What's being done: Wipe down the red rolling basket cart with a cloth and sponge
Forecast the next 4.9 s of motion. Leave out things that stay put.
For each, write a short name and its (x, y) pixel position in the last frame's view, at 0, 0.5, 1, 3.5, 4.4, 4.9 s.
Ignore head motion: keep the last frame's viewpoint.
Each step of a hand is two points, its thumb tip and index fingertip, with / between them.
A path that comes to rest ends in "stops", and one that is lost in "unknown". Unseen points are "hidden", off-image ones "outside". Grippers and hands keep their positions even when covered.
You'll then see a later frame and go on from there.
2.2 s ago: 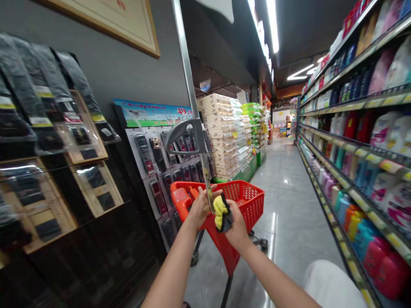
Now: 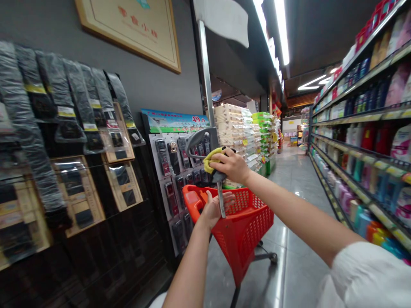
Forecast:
red rolling basket cart: (234, 222) (237, 225) (238, 220) (241, 210) (253, 205) (252, 206)
yellow and black cleaning cloth: (215, 163) (214, 186) (223, 212) (276, 214) (244, 210) (298, 191)
left hand: (209, 191)/(232, 193) (216, 190)/(229, 189) (214, 188)/(234, 191) (217, 194)/(214, 201) (237, 200)/(234, 212) (235, 201)/(232, 208)
right hand: (217, 167)/(209, 166) (220, 191)/(214, 187) (223, 217)/(221, 209) (272, 220)/(270, 205) (248, 217)/(243, 205) (293, 186)/(290, 188)

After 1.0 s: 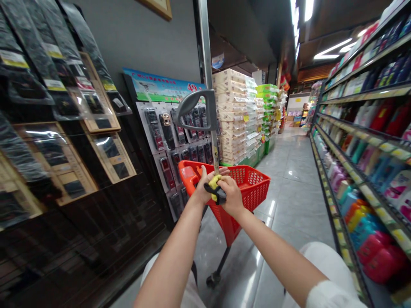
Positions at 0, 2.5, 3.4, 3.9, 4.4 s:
red rolling basket cart: (230, 197) (234, 187) (246, 182) (246, 183) (242, 184)
yellow and black cleaning cloth: (216, 188) (269, 192) (237, 187) (294, 171) (278, 182)
left hand: (207, 164)/(228, 169) (211, 171)/(208, 178) (230, 177)/(227, 188) (229, 178)/(225, 184) (223, 176)/(219, 184)
right hand: (215, 193)/(213, 186) (264, 197)/(264, 184) (241, 194)/(237, 182) (290, 166)/(286, 167) (268, 187)/(273, 175)

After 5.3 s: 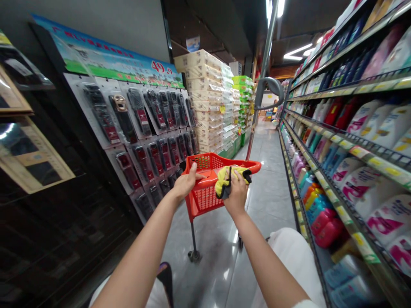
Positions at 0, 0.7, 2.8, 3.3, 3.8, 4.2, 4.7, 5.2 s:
red rolling basket cart: (212, 181) (208, 182) (209, 185) (208, 184) (206, 185) (206, 188) (203, 188) (208, 189)
yellow and black cleaning cloth: (230, 181) (226, 177) (249, 184) (240, 184) (261, 178) (262, 173) (217, 187) (261, 168)
left hand: (195, 166)/(204, 181) (198, 163)/(209, 179) (216, 179)/(219, 185) (220, 181)/(221, 186) (232, 178)/(231, 182) (206, 191)/(202, 189) (205, 194)/(205, 192) (220, 195)/(218, 190)
right hand: (223, 185)/(223, 173) (221, 183)/(220, 171) (246, 180)/(247, 179) (233, 193)/(231, 190) (252, 180)/(249, 175) (255, 175)/(258, 169) (215, 191)/(211, 188) (253, 173)/(249, 168)

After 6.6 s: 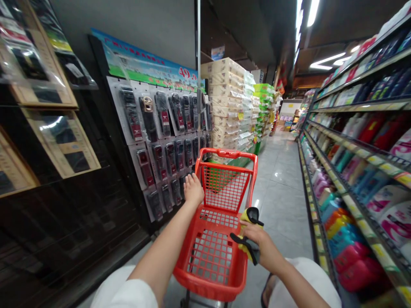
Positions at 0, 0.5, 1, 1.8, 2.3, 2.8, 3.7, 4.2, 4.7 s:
red rolling basket cart: (215, 224) (221, 232) (215, 230) (213, 232) (222, 236) (218, 237) (218, 230) (220, 218) (216, 219)
yellow and black cleaning cloth: (248, 233) (268, 226) (232, 171) (193, 175) (235, 183) (224, 182) (234, 181) (250, 156) (211, 157)
left hand: (200, 188)/(193, 175) (194, 192)/(191, 191) (184, 199)/(184, 199) (184, 201)/(184, 201) (191, 199)/(191, 198) (186, 201)/(186, 201) (191, 194)/(189, 195) (193, 180)/(191, 181) (192, 184)/(190, 183)
right hand: (239, 246)/(240, 246) (260, 227)/(255, 220) (228, 173)/(228, 169) (193, 178)/(193, 173) (237, 190)/(236, 178) (222, 183)/(228, 176) (237, 184)/(231, 175) (247, 154)/(247, 148) (202, 157)/(201, 155)

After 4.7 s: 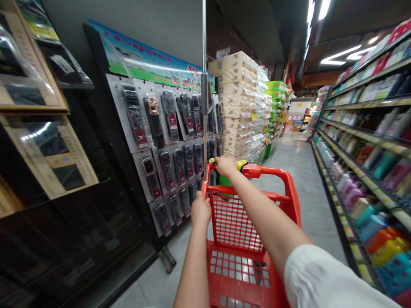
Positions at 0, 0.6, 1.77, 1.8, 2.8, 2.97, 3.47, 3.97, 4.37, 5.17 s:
yellow and black cleaning cloth: (228, 164) (248, 146) (204, 167) (207, 167) (253, 163) (245, 162) (200, 166) (216, 161) (249, 166) (283, 191)
right hand: (217, 164)/(216, 162) (253, 155)/(247, 139) (210, 176)/(204, 169) (211, 177)/(205, 170) (260, 169)/(257, 166) (249, 164)/(247, 163) (207, 171)/(202, 166) (218, 167)/(214, 165) (259, 174)/(246, 169) (290, 205)/(285, 206)

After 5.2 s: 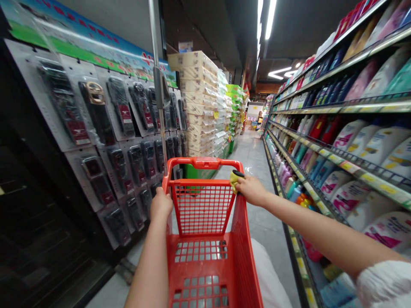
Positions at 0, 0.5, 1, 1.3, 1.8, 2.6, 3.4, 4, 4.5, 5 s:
red rolling basket cart: (207, 235) (206, 233) (208, 232) (204, 231) (204, 232) (202, 230) (208, 242) (210, 244) (206, 243) (205, 247)
yellow and black cleaning cloth: (236, 180) (217, 182) (207, 159) (185, 158) (171, 173) (158, 117) (161, 198) (169, 187) (175, 179) (200, 187)
left hand: (168, 194)/(166, 192) (166, 194)/(165, 193) (166, 197)/(165, 194) (166, 198)/(165, 195) (166, 198)/(165, 195) (166, 195)/(163, 182) (134, 201)/(164, 189) (156, 188)/(165, 181) (163, 186)/(166, 179) (169, 192)/(165, 178)
right hand: (241, 189)/(238, 192) (222, 184)/(216, 182) (205, 160)/(210, 156) (185, 160)/(187, 158) (176, 177)/(167, 170) (157, 130)/(151, 117) (167, 201)/(157, 200) unknown

